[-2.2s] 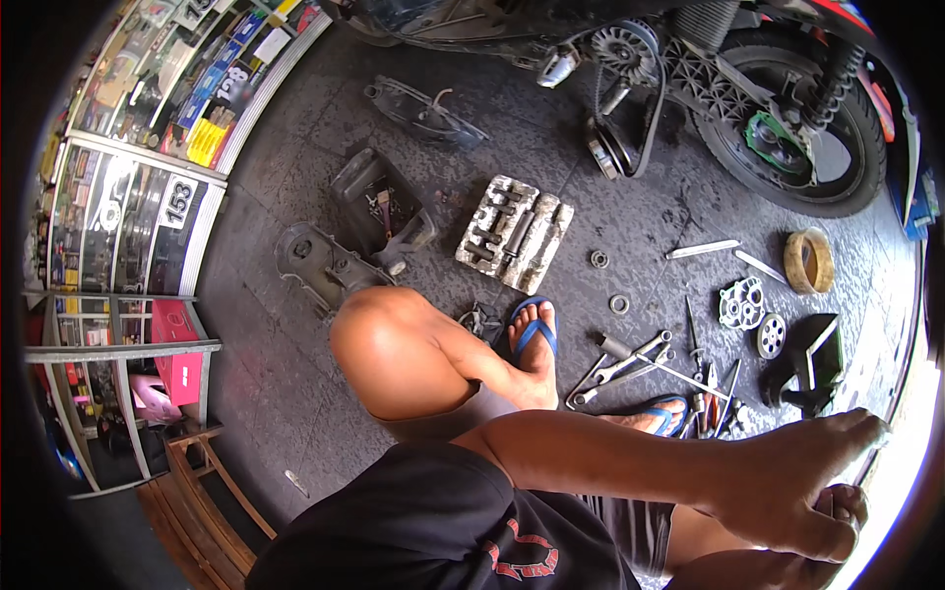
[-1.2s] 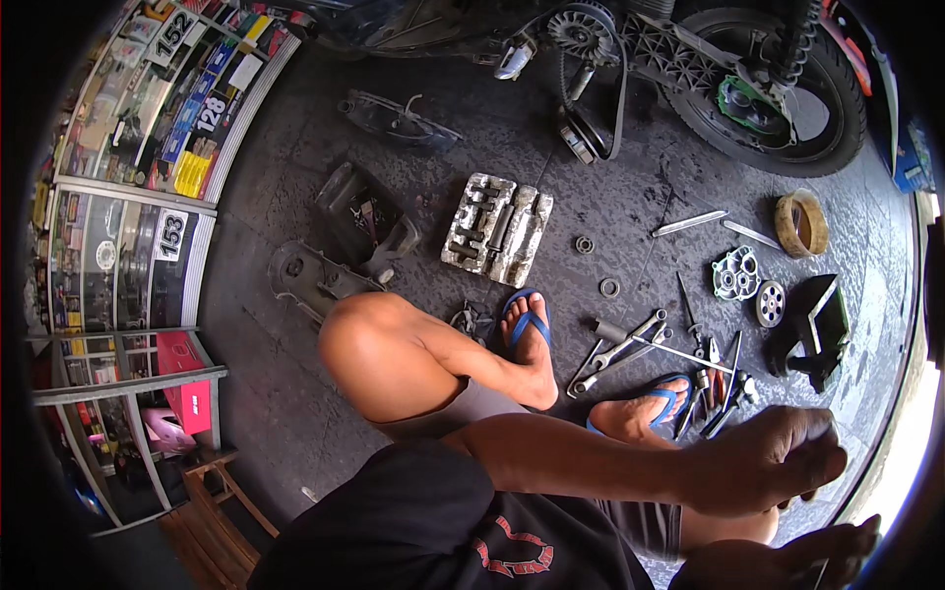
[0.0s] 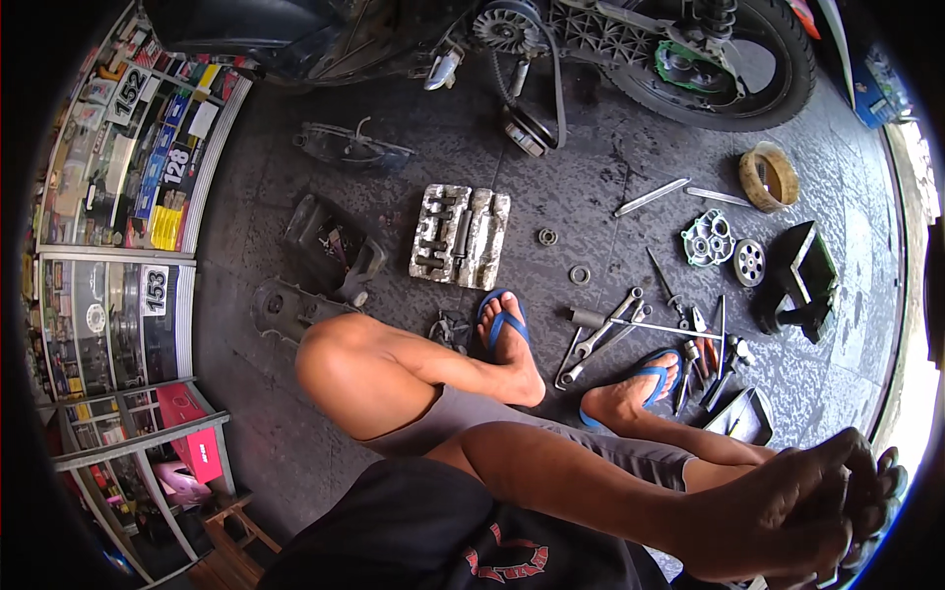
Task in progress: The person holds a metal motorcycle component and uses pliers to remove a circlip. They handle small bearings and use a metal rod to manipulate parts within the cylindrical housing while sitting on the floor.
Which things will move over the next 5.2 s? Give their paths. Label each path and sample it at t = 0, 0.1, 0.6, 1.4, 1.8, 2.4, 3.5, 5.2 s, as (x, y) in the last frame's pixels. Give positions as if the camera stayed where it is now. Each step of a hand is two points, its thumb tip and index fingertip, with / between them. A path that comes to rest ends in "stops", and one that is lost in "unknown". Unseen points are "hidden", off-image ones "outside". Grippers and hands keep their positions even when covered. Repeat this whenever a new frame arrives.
small metal ball bearing: hidden hidden hidden (785, 407) (789, 411) (792, 406) (767, 350) hidden
left hand: (818, 547)/(848, 508) (839, 494)/(847, 479) (798, 388)/(818, 399) (761, 366)/(792, 385) (775, 376)/(796, 388) (791, 382)/(788, 383) (724, 339)/(749, 352) unknown
right hand: (818, 451)/(818, 459) (824, 456)/(826, 465) (777, 442)/(811, 431) (770, 396)/(794, 379) (765, 401)/(791, 380) (772, 389)/(792, 374) (753, 347)/(777, 338) (500, 293)/(483, 293)

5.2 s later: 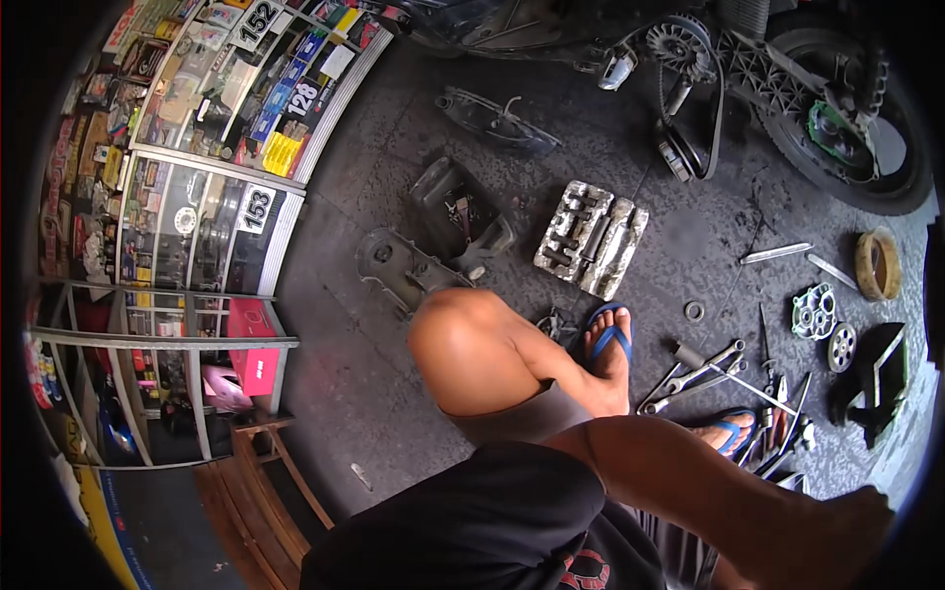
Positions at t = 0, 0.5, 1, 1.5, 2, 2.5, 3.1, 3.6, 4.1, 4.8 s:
small metal ball bearing: hidden hidden hidden hidden hidden hidden (841, 416) (778, 382) (670, 219) (670, 219)
right hand: (626, 306)/(607, 300) (629, 308)/(609, 303) (631, 308)/(612, 302) (631, 306)/(607, 302) (646, 318)/(630, 314) (827, 550)/(845, 544) (834, 438)/(813, 402) (791, 358)/(769, 350) (710, 313)/(713, 315) (898, 336)/(899, 327)

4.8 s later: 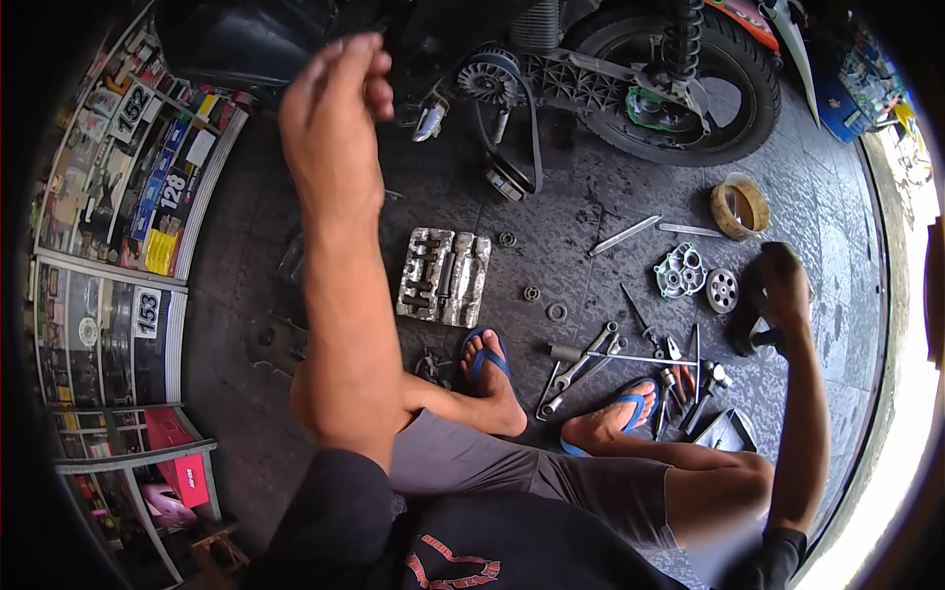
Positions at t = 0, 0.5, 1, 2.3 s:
dark crumpled rag: (434, 367) (434, 367) (438, 370) (813, 224)
left hand: (355, 40)/(370, 38) (414, 200)/(402, 184) (447, 384)/(426, 353) (727, 170)/(732, 171)
right hand: (767, 254)/(766, 246) (809, 316)/(804, 309) (778, 305)/(776, 302) (777, 263)/(814, 223)

